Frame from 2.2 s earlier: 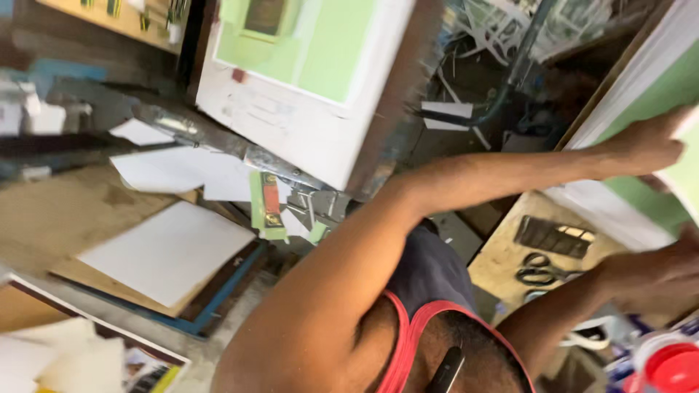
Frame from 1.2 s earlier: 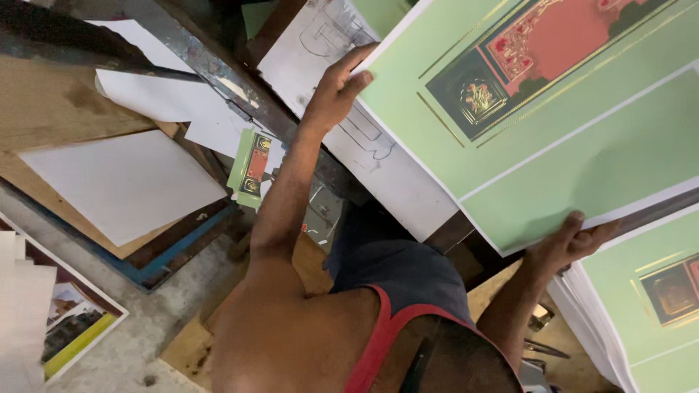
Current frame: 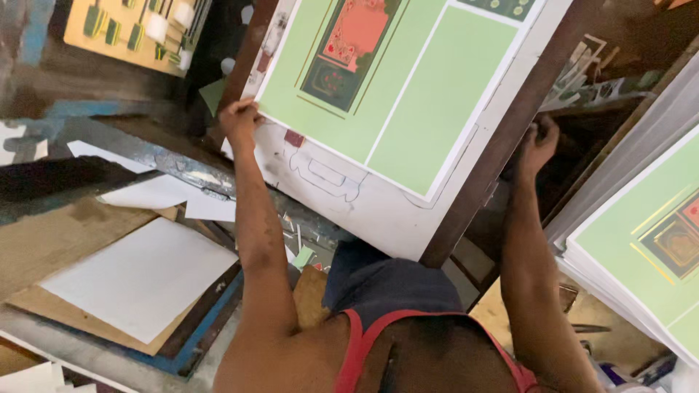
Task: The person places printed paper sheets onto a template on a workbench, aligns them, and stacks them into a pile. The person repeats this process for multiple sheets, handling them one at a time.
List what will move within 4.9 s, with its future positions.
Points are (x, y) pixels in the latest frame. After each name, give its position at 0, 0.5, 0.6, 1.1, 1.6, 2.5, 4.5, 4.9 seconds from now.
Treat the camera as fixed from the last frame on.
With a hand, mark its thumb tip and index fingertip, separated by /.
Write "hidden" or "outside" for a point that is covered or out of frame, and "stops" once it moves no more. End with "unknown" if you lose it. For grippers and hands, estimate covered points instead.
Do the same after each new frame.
green printed sheet: (399, 66) (443, 11) outside (419, 0) (389, 74) (370, 134) stops
green printed sheet: (650, 240) (650, 240) (650, 240) (650, 240) (650, 240) (650, 240) (636, 228) (618, 216)
left hand: (258, 96)/(255, 93) (253, 99)/(250, 94) (252, 99)/(250, 94) (254, 96)/(237, 86) (293, 121)/(269, 104) (339, 243)/(334, 242) (541, 230)/(547, 224) (516, 211)/(525, 193)
right hand: (543, 106)/(551, 99) outside outside (515, 127)/(520, 137) (521, 122)/(524, 130) (599, 180)/(619, 178) (618, 269)/(617, 266) (611, 315)/(632, 313)

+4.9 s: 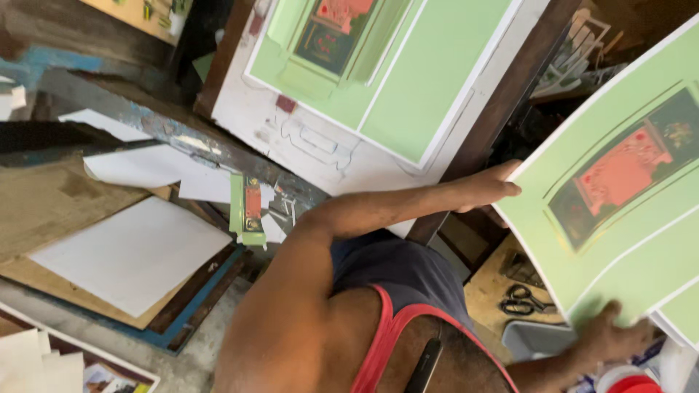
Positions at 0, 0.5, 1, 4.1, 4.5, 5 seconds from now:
green printed sheet: (623, 196) (577, 157) (426, 23) hidden (410, 27) (410, 27)
left hand: (518, 190)/(528, 173) (433, 152)/(455, 113) (273, 52)/(263, 38) unknown
right hand: (609, 298)/(631, 296) (571, 252)/(591, 240) (483, 99)/(509, 71) outside (537, 392)/(537, 386) (511, 107)/(551, 101)

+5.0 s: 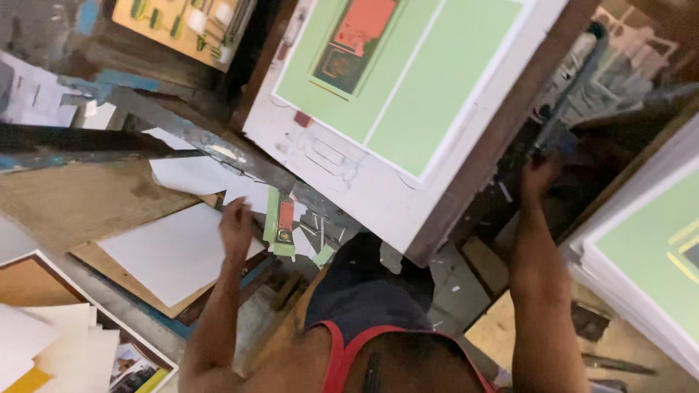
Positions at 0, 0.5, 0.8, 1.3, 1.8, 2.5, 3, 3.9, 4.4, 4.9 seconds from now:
green printed sheet: (655, 246) (655, 246) (655, 246) (655, 246) (655, 246) (646, 227) (660, 219) (545, 149) (398, 41) (374, 48)
left hand: (245, 211)/(243, 199) (310, 277)/(311, 274) (337, 240)/(348, 243) (386, 187)/(387, 187) (443, 204)/(452, 204) (438, 253)/(453, 257) (572, 230)/(586, 225) (400, 131)/(412, 100) (303, 76)/(293, 64) (293, 76)/(287, 73)
right hand: (534, 132)/(581, 125) (567, 131)/(583, 125) (627, 230)/(663, 235) unknown

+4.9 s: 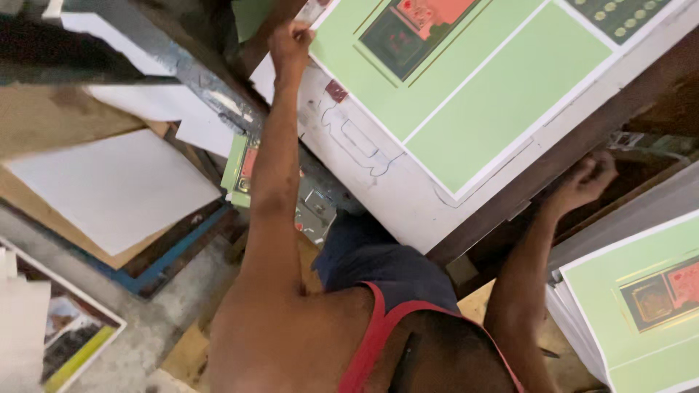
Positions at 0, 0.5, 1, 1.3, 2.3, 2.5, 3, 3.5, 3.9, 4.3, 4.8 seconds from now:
green printed sheet: (475, 55) (439, 47) (439, 47) (439, 47) (439, 47) (439, 47) (439, 47) (439, 47) hidden hidden hidden
green printed sheet: (644, 306) (644, 306) (644, 306) (644, 306) (595, 285) (609, 278) (654, 293) (642, 275) (633, 161) (487, 49) (484, 48)
left hand: (319, 19)/(313, 14) (264, 65)/(253, 52) (275, 190)/(290, 188) (352, 196)/(350, 197) (437, 258)/(446, 256) (445, 281)/(455, 279) (560, 268)/(563, 260) (561, 219)/(567, 206) (452, 87)/(462, 59) (331, 25)/(322, 1) (309, 32)/(312, 21)
right hand: (584, 150)/(598, 143) (541, 156)/(564, 148) (579, 225)/(597, 226) (569, 254)/(596, 253) (565, 248)/(579, 259) (573, 250)/(586, 255) (611, 310)/(620, 311) (579, 365)/(600, 372) (561, 260)/(593, 252) (507, 150)/(543, 125) (520, 135)/(556, 121)

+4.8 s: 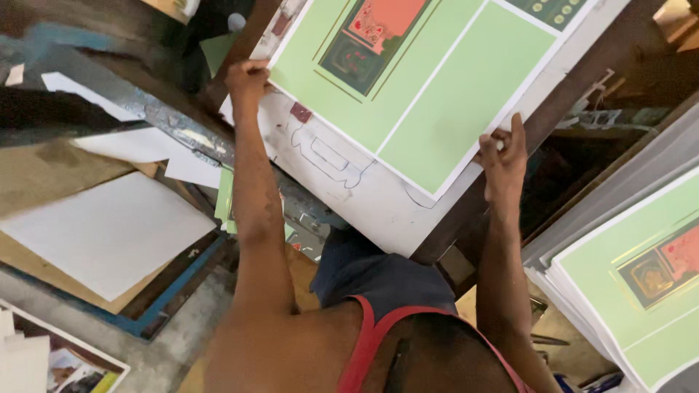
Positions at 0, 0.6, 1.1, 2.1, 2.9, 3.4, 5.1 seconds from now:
green printed sheet: (426, 60) (487, 78) outside outside (452, 38) (423, 48) hidden
left hand: (271, 64)/(273, 54) (319, 89)/(325, 77) outside (377, 31)/(373, 1) (299, 36)/(291, 22) (272, 60)/(267, 51) (341, 201)/(343, 195)
right hand: (485, 133)/(519, 114) (578, 140)/(588, 119) outside (687, 81)/(690, 71) (538, 53)/(567, 32) (568, 89)/(573, 80) (572, 233)/(585, 232)

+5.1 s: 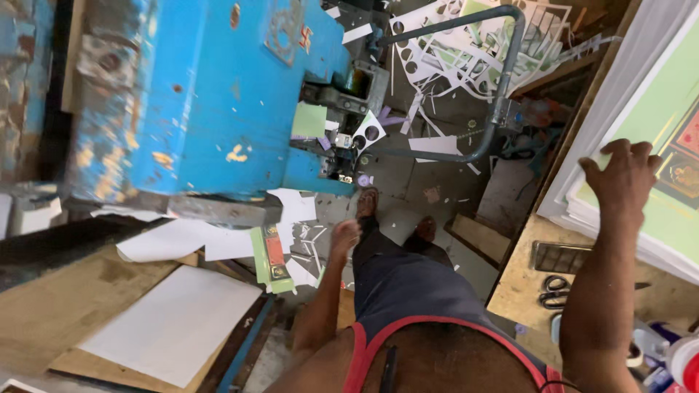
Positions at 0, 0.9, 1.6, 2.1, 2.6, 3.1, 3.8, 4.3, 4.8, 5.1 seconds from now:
green printed sheet: (661, 153) (594, 174) (588, 166) (583, 159) (319, 101) (254, 83) (325, 26) (325, 26) hidden hidden
left hand: (356, 223)/(357, 218) (412, 244)/(426, 234) (528, 182)/(539, 176) (489, 149)/(509, 129) (294, 127)/(288, 101) (255, 125)/(247, 119) (206, 197)/(191, 198) (329, 258)/(334, 255) (346, 188)/(345, 183) (366, 189)/(363, 177)

